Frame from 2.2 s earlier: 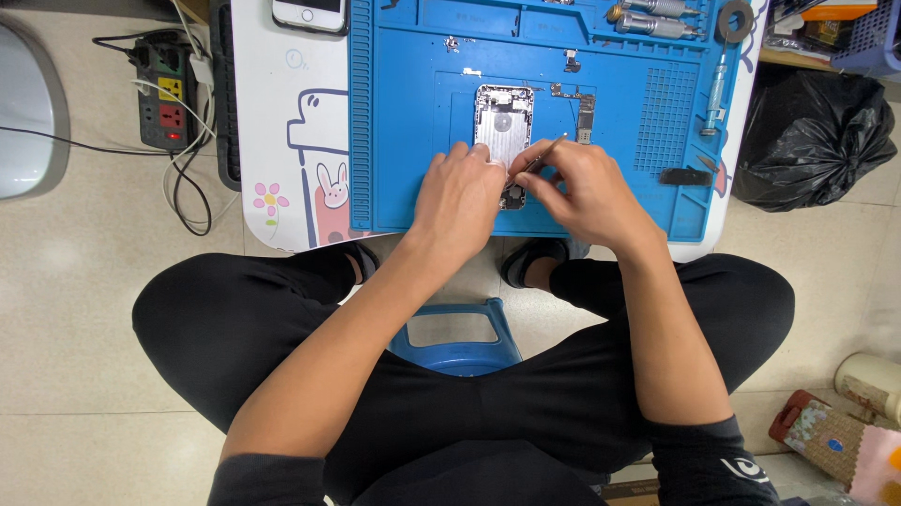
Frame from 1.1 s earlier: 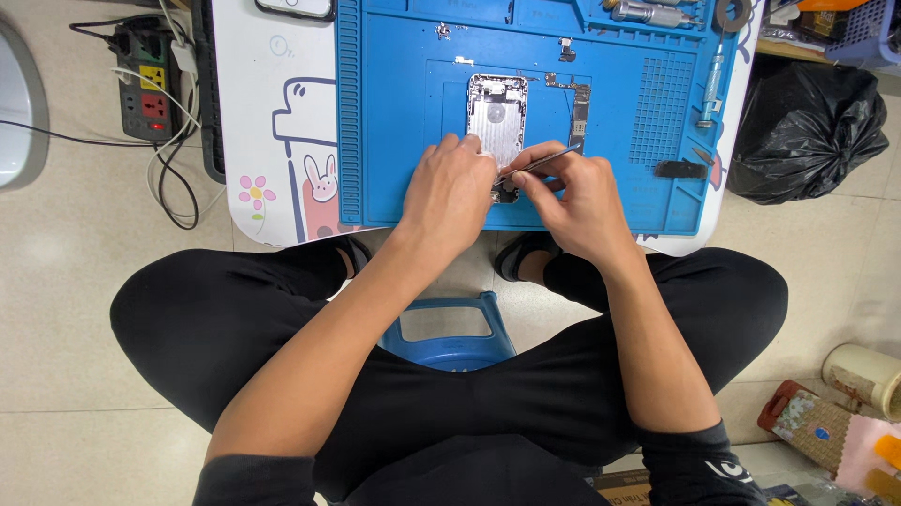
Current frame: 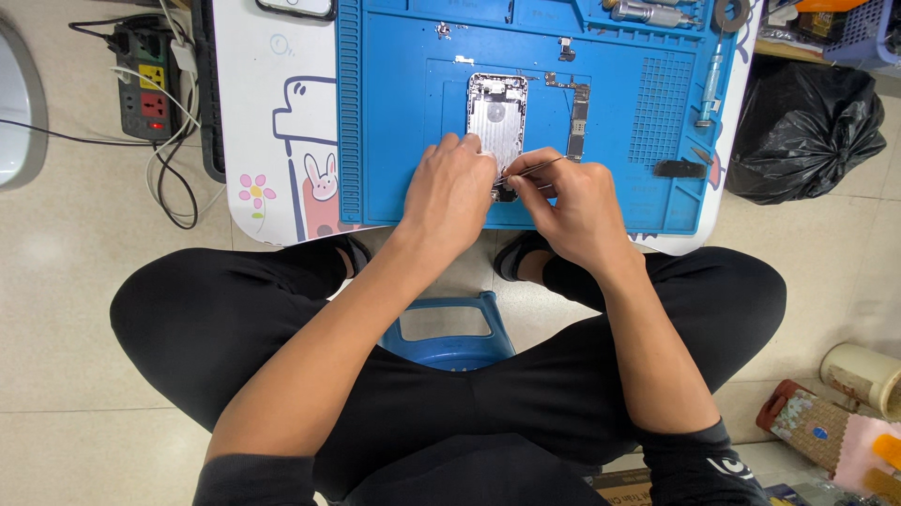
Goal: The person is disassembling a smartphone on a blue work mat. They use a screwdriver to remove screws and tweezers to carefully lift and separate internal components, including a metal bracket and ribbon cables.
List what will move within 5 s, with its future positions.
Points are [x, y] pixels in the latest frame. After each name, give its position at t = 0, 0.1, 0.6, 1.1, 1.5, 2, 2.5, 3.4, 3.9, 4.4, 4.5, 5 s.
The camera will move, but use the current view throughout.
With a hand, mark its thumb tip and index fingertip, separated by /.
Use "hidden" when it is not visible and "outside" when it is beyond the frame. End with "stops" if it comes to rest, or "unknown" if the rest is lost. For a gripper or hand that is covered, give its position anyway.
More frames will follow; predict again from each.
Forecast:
open silver smartphone housing: [494, 136] [495, 135] [494, 134] [494, 137] [489, 141] [486, 148] [487, 159] [481, 163] [466, 150] stops
curved metal tweezers: [536, 166] [535, 165] [531, 157] [534, 164] [598, 135] [654, 125] [682, 118] [681, 123] [605, 144] [564, 167] [556, 168] [548, 169]
left hand: [479, 190]/[480, 180] [479, 188]/[481, 178] [479, 190]/[480, 177] [481, 195]/[479, 181] [493, 205]/[487, 183] [511, 212]/[501, 191] [501, 164]/[512, 161] [516, 137]/[502, 142] [466, 118]/[473, 120] [494, 191]/[504, 142] [491, 187]/[504, 140] [490, 177]/[500, 138]
right hand: [520, 180]/[513, 173] [519, 178]/[513, 171] [515, 173]/[508, 166] [519, 176]/[511, 171] [565, 142]/[565, 139] [617, 124]/[614, 123] [659, 104]/[657, 88] [655, 111]/[650, 94] [574, 132]/[583, 127] [539, 151]/[536, 151] [532, 153]/[529, 153] [528, 151]/[523, 157]

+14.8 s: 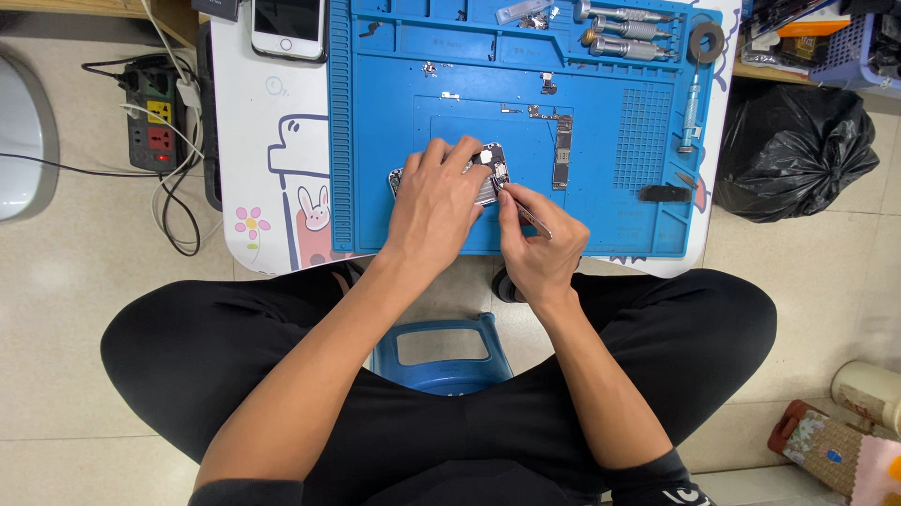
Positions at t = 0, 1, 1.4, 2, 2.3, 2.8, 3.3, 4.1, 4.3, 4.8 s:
curved metal tweezers: [524, 209] [522, 212] [526, 210] [523, 214] [511, 225] [519, 217] stops

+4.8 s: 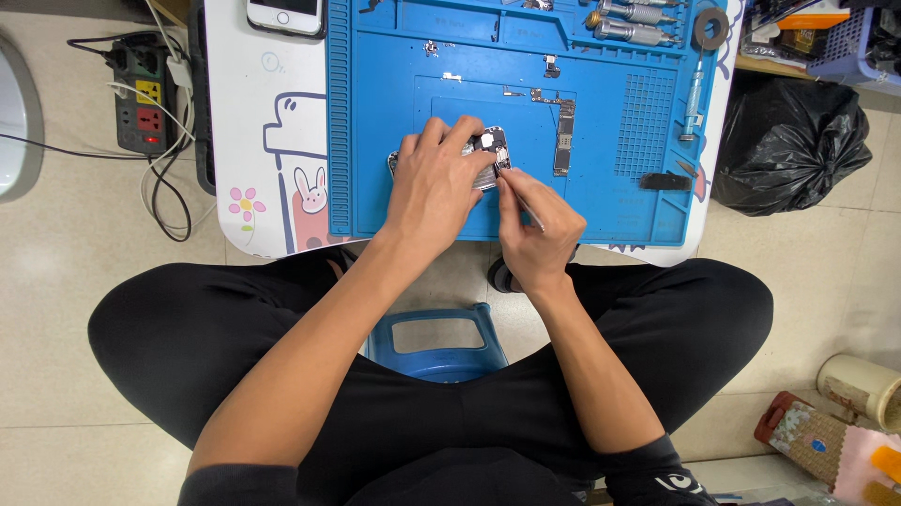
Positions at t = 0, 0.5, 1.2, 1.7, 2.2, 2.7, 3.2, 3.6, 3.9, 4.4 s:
curved metal tweezers: [521, 201] [526, 197] [542, 196] [581, 189] [610, 201] [593, 216] [601, 223] stops
left hand: [469, 194]/[486, 167] [469, 196]/[486, 164] [481, 183]/[491, 159] [501, 170]/[505, 169] [511, 173]/[515, 170] [524, 173]/[527, 172] [533, 173]/[531, 174] stops
right hand: [501, 178]/[497, 174] [505, 175]/[504, 168] [515, 173]/[511, 167] [538, 174]/[534, 170] [570, 180]/[579, 170] [565, 194]/[561, 198] [570, 197]/[567, 202] stops

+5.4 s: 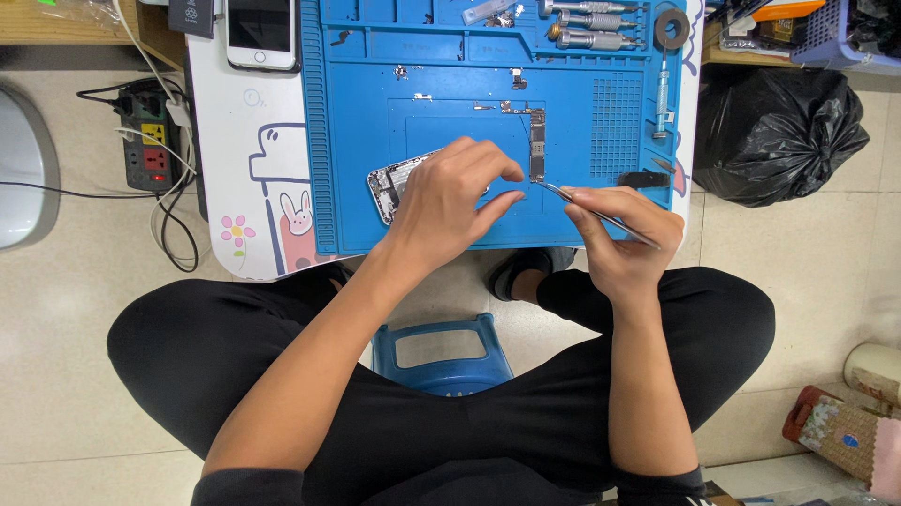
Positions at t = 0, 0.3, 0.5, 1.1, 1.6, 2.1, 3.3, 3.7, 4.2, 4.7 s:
curved metal tweezers: [598, 214] [568, 216] [564, 214] [565, 215] [562, 219] [561, 218] [622, 120] [609, 121] stops
light blue precision screwdriver: [662, 98] [662, 98] [662, 98] [662, 98] [662, 98] [662, 98] [662, 98] [662, 98] [661, 83] [638, 54]
left hand: [513, 192]/[518, 181] [477, 212]/[488, 189] [478, 213]/[488, 188] [476, 215]/[490, 189] [477, 214]/[492, 186] [475, 215]/[492, 187] [447, 207]/[448, 155] [449, 207]/[439, 175] [448, 207]/[441, 162] [447, 208]/[445, 163]
right hand: [561, 199]/[569, 198] [539, 206]/[547, 199] [537, 202]/[543, 195] [540, 203]/[546, 197] [538, 206]/[542, 201] [536, 207]/[539, 201] [619, 118]/[623, 96] [613, 110]/[627, 95] [652, 78]/[670, 80] [642, 54]/[634, 56]

